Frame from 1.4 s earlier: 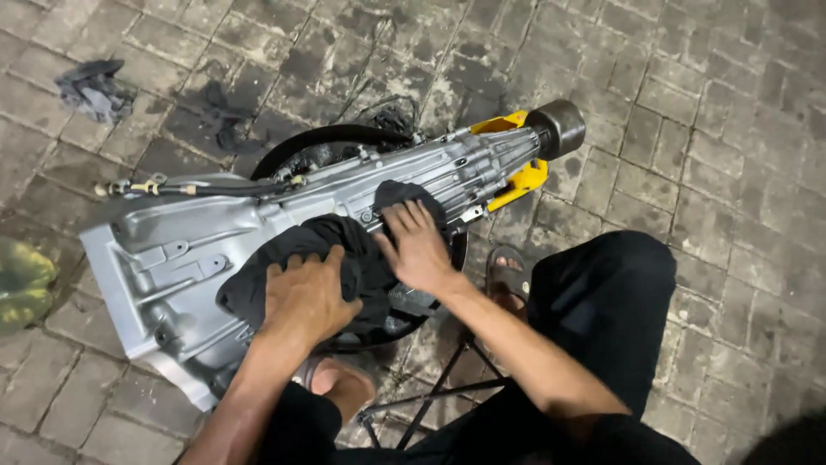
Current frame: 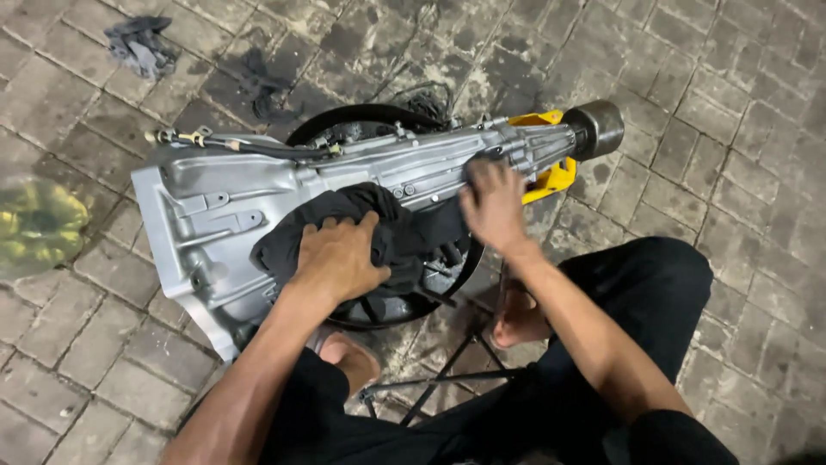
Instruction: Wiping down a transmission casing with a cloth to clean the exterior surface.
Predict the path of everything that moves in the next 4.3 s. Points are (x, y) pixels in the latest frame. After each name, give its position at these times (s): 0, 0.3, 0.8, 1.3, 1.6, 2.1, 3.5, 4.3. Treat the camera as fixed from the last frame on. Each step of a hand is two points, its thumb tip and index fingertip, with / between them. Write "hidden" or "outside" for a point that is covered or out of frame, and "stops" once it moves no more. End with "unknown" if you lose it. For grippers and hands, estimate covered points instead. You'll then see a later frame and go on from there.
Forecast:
right hand: (463, 191)/(468, 166) (481, 186)/(488, 159) (471, 192)/(479, 163) (482, 180)/(490, 158) (397, 209)/(393, 188) (397, 208)/(388, 192) (425, 196)/(436, 164) (458, 206)/(470, 180)

